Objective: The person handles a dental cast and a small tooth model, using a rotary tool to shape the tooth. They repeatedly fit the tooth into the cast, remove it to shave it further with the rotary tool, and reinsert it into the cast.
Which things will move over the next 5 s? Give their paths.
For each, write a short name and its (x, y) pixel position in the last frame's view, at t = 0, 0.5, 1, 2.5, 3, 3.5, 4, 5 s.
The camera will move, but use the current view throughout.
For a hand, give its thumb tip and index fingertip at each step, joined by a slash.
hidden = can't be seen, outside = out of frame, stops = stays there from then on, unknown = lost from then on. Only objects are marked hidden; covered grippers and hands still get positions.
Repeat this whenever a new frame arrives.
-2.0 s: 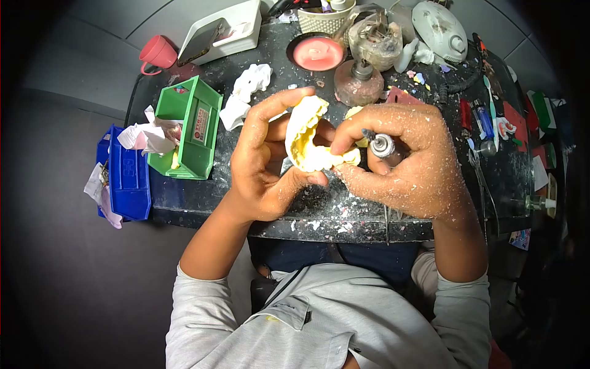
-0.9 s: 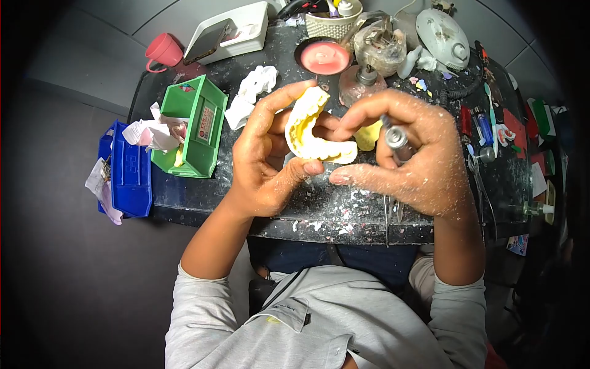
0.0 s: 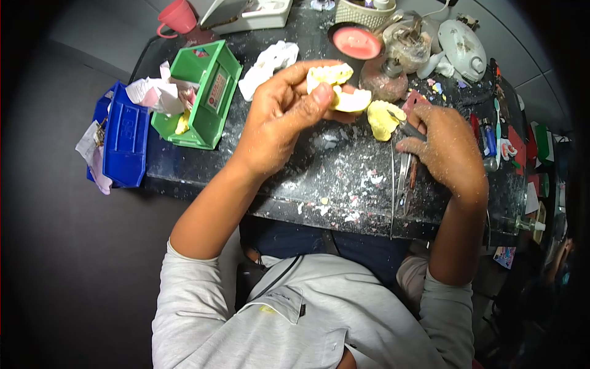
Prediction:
yellow horseshoe-shaped dental cast: (337, 87) (330, 80) (314, 76) (348, 158) (345, 154) (346, 153) (346, 152) (354, 144)
dark rotary tool handpiece: (415, 133) (446, 164) (446, 164) (446, 164) (446, 164) (446, 164) (446, 164) hidden
left hand: (329, 89)/(343, 67) (313, 68)/(340, 63) (283, 55)/(342, 64) (308, 77)/(376, 158) (310, 74)/(375, 157) (315, 75)/(379, 145) (317, 74)/(376, 146) (320, 79)/(378, 159)
right hand: (407, 150)/(416, 126) (340, 208)/(323, 198) (336, 203)/(333, 196) (343, 158)/(343, 137) (346, 152)/(343, 130) (348, 146)/(347, 131) (348, 149)/(344, 130) (356, 126)/(348, 125)

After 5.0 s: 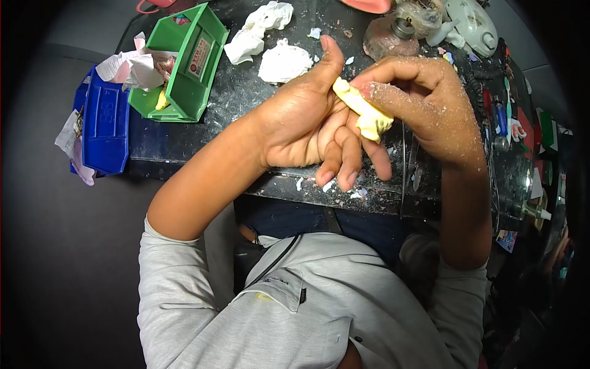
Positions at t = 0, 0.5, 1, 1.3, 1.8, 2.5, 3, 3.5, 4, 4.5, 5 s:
yellow horseshoe-shaped dental cast: (363, 109) (369, 123) (353, 109) (347, 102) (358, 90) (357, 90) (351, 92) (349, 95) (347, 95) (340, 95) (318, 93)
left hand: (320, 36)/(391, 128) (327, 35)/(389, 138) (303, 33)/(367, 90) (331, 88)/(360, 72) (383, 144)/(352, 51) (372, 132)/(348, 30) (377, 130)/(349, 45) (375, 128)/(348, 45) (379, 130)/(345, 43) (368, 121)/(333, 38) (376, 117)/(299, 84)
right hand: (366, 87)/(355, 87) (368, 99)/(360, 93) (372, 99)/(360, 87) (371, 107)/(368, 89) (383, 101)/(384, 84) (383, 109)/(384, 91) (375, 110)/(371, 93) (373, 110)/(370, 99) (377, 105)/(370, 98) (374, 111)/(365, 99) (346, 134)/(353, 116)

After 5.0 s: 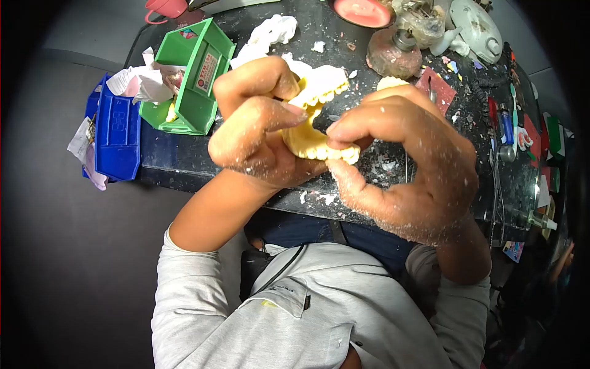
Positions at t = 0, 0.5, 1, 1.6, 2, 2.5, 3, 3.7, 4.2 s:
yellow horseshoe-shaped dental cast: (313, 115) (314, 125) (316, 124) (315, 123) (323, 130) (342, 143) (351, 169) (357, 173) (341, 167)
left hand: (371, 137)/(295, 107) (355, 183)/(290, 136) (368, 175)/(295, 133) (366, 185)/(290, 134) (372, 149)/(317, 96) (350, 129)/(337, 80) (359, 140)/(344, 84) (365, 143)/(351, 94) (365, 148)/(337, 115)
right hand: (343, 153)/(346, 138) (334, 178)/(336, 158) (341, 170)/(339, 153) (341, 170)/(339, 153) (348, 164)/(347, 147) (347, 152)/(348, 137) (360, 166)/(359, 149) (362, 164)/(368, 143) (354, 177)/(357, 155)

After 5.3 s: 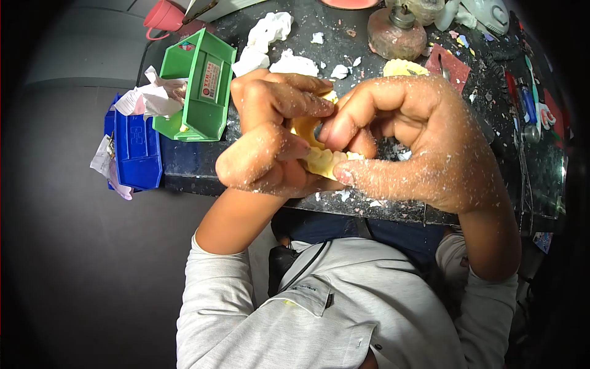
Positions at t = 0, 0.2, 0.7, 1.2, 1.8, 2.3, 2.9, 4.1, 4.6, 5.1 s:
yellow horseshoe-shaped dental cast: (313, 140) (317, 141) (285, 70) (289, 38) (273, 22) (296, 21) (323, 37) (335, 54) (336, 61) (332, 61)
yellow solid-base dental cast: (405, 70) (405, 70) (405, 70) (405, 70) (427, 81) (444, 46) (464, 16) (364, 49) (362, 53) (359, 53)
left hand: (378, 153)/(292, 135) (382, 142)/(291, 126) (270, 29)/(257, 40) (319, 40)/(253, 23) (275, 22)/(260, 5) (315, 46)/outside (351, 85)/outside (363, 102)/(321, 4) (369, 105)/(331, 20) (370, 100)/(316, 21)
right hand: (348, 173)/(338, 142) (349, 162)/(338, 137) (390, 124)/(396, 119) (421, 80)/(432, 56) (425, 78)/(433, 62) (441, 34)/(435, 11) (454, 12)/(463, 4) (370, 91)/(364, 12) (371, 82)/(358, 23) (374, 83)/(353, 28)

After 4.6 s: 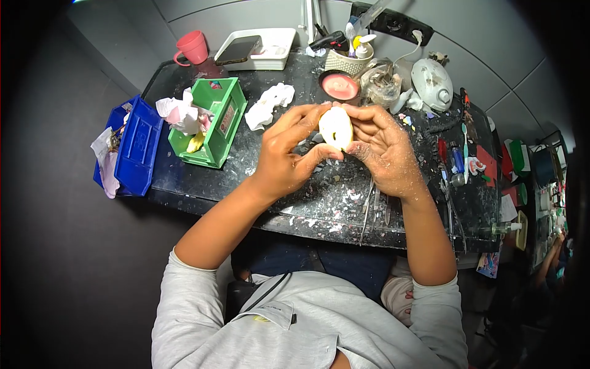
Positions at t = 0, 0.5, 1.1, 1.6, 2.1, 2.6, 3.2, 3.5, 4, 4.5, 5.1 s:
yellow horseshoe-shaped dental cast: (328, 129) (322, 130) (331, 129) (341, 132) (348, 132) (346, 133) (344, 134) (342, 131) (332, 154) (319, 144) (319, 144)
yellow solid-base dental cast: (343, 127) (337, 127) (347, 128) (362, 130) (378, 133) (379, 132) (377, 133) (375, 133) (373, 154) (385, 147) (385, 147)
left hand: (341, 156)/(332, 107) (341, 153)/(326, 106) (341, 152)/(326, 107) (344, 158)/(324, 107) (345, 156)/(320, 103) (342, 153)/(319, 105) (344, 154)/(323, 108) (344, 150)/(324, 113) (334, 163)/(326, 136) (327, 181)/(340, 177) (340, 165)/(343, 161)
right hand: (344, 143)/(344, 110) (345, 144)/(340, 113) (347, 145)/(341, 112) (349, 144)/(343, 108) (351, 146)/(342, 112) (348, 146)/(342, 118) (349, 149)/(340, 118) (357, 133)/(346, 121) (367, 139)/(363, 143) (380, 135)/(381, 139) (401, 169)/(410, 159)

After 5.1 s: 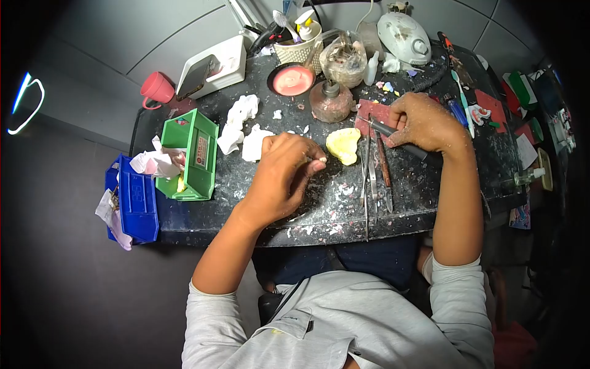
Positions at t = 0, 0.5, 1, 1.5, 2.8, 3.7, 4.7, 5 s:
dark rotary tool handpiece: (404, 143) (358, 118) (326, 154) (325, 155) (334, 146) (326, 153) (340, 140) (326, 160)
small white tooth model: (324, 160) (294, 142) (294, 147) (293, 148) (293, 143) (295, 145) (298, 154) (291, 155)
left hand: (317, 165)/(318, 159) (293, 144)/(291, 143) (292, 148)/(290, 145) (290, 148)/(289, 146) (292, 147)/(291, 141) (294, 147)/(294, 144) (299, 153)/(298, 147) (291, 157)/(288, 149)
right hand: (394, 144)/(401, 130) (347, 126)/(348, 125) (295, 171)/(326, 164) (302, 169)/(329, 163) (299, 167)/(336, 163) (297, 164)/(326, 161) (305, 152)/(345, 154) (290, 179)/(324, 172)

